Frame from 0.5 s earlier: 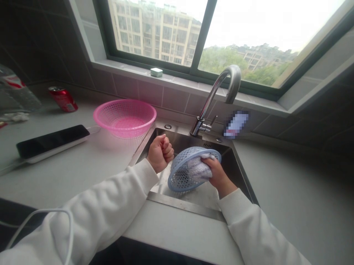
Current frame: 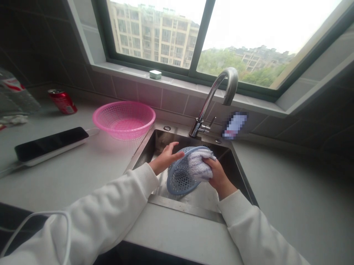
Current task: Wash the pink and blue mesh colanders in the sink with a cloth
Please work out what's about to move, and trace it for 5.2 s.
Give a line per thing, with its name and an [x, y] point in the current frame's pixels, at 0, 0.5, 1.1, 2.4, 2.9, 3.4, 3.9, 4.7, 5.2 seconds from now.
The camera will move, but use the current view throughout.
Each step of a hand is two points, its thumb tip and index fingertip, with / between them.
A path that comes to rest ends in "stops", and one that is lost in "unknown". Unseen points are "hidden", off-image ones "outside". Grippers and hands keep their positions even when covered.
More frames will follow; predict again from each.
blue mesh colander: [189, 170] [197, 176] [197, 171] [205, 154] [207, 162] [204, 163] [196, 169] stops
white striped cloth: [200, 165] [196, 165] [194, 169] [198, 176] [199, 176] [200, 176] stops
left hand: [184, 155]/[179, 145] [184, 169]/[183, 163] [187, 160]/[184, 156] [194, 180]/[195, 145] [196, 183]/[199, 152] [189, 163]/[189, 141] [184, 159]/[182, 141] [186, 159]/[184, 144] [186, 159]/[185, 144]
right hand: [201, 156]/[200, 153] [195, 159]/[194, 156] [192, 161]/[191, 158] [192, 160]/[190, 153] [203, 159]/[199, 155] [203, 157]/[200, 153] [197, 162]/[196, 156] stops

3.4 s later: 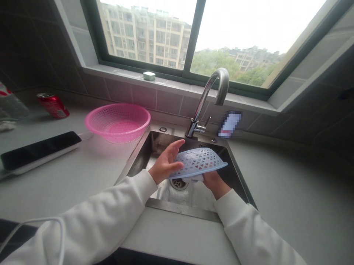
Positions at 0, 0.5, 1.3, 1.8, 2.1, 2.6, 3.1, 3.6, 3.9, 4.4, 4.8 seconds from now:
blue mesh colander: [199, 163] [192, 169] [194, 170] [194, 170] [194, 170] [194, 170] [190, 168] [197, 157] [204, 159] [205, 160] [202, 161]
white striped cloth: [196, 177] [198, 177] [198, 178] [198, 178] [198, 178] [198, 178] [200, 175] [194, 180] [204, 176] [203, 177] [198, 173]
left hand: [184, 163]/[184, 141] [179, 160]/[177, 142] [181, 159]/[179, 145] [181, 160]/[180, 144] [181, 161]/[179, 144] [181, 156]/[179, 143] [190, 176]/[189, 150] [192, 185]/[190, 146] [190, 190]/[195, 148] [188, 191]/[194, 149] [190, 182]/[191, 148]
right hand: [198, 157]/[195, 153] [192, 163]/[192, 156] [191, 164]/[192, 156] [191, 164]/[192, 157] [191, 165]/[191, 157] [192, 164]/[192, 158] [195, 159]/[195, 152] [186, 164]/[187, 155] [192, 169]/[194, 161] [193, 172]/[194, 161] [195, 169]/[195, 161]

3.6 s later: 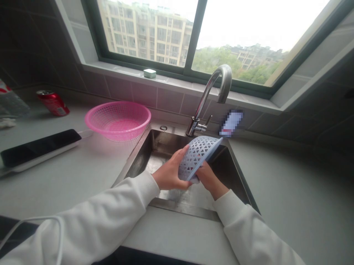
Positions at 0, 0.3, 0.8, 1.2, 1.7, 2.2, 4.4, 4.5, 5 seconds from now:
blue mesh colander: [198, 156] [204, 158] [206, 159] [203, 161] [209, 160] [208, 160] [211, 160] [210, 159] [207, 159]
white striped cloth: [195, 179] [205, 175] [204, 177] [199, 172] [201, 175] [203, 174] [191, 179] [186, 177] [186, 169]
left hand: [193, 185]/[190, 145] [190, 189]/[195, 147] [189, 190]/[195, 148] [190, 181]/[192, 147] [193, 182]/[195, 152] [192, 182]/[192, 145] [192, 172]/[189, 147] [190, 165]/[187, 145] [182, 152]/[183, 143]
right hand: [186, 163]/[187, 154] [193, 168]/[195, 160] [193, 171]/[195, 160] [195, 168]/[196, 160] [194, 170]/[193, 157] [196, 171]/[197, 160] [188, 164]/[185, 157] [186, 165]/[185, 158] [186, 166]/[187, 160]

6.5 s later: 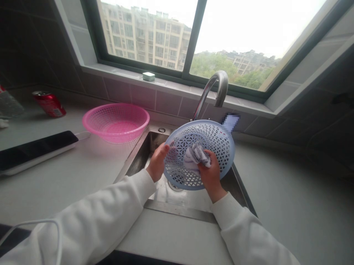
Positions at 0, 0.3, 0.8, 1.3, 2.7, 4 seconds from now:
blue mesh colander: [199, 155] [200, 158] [201, 161] [201, 163] [204, 167] [202, 168]
white striped cloth: [196, 157] [196, 157] [195, 157] [195, 158] [185, 168] [181, 171]
left hand: [168, 144]/[175, 143] [169, 144]/[176, 146] [170, 144]/[177, 146] [171, 144]/[179, 148] [183, 156]/[185, 148] [181, 150]/[186, 155]
right hand: [198, 161]/[202, 152] [198, 162]/[201, 152] [198, 162]/[201, 152] [198, 162]/[200, 152] [183, 165]/[184, 158] [186, 171]/[182, 163]

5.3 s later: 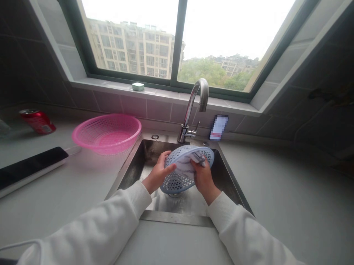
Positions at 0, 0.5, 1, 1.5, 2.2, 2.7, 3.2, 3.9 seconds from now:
blue mesh colander: [187, 169] [198, 174] [189, 170] [193, 173] stops
white striped cloth: [189, 163] [184, 167] [176, 179] [179, 176] [183, 174] [176, 180] [181, 175] [186, 164]
left hand: [176, 162]/[171, 152] [183, 183]/[179, 155] [177, 165]/[173, 151] [180, 171]/[176, 152] [182, 175]/[178, 154] [180, 175]/[176, 153] [181, 176]/[177, 153] [181, 178]/[172, 151]
right hand: [189, 159]/[192, 154] [182, 169]/[187, 157] [179, 183]/[171, 172] [177, 177]/[175, 164] [181, 169]/[180, 162] [176, 180]/[170, 169] [179, 171]/[178, 164] [186, 164]/[187, 157]

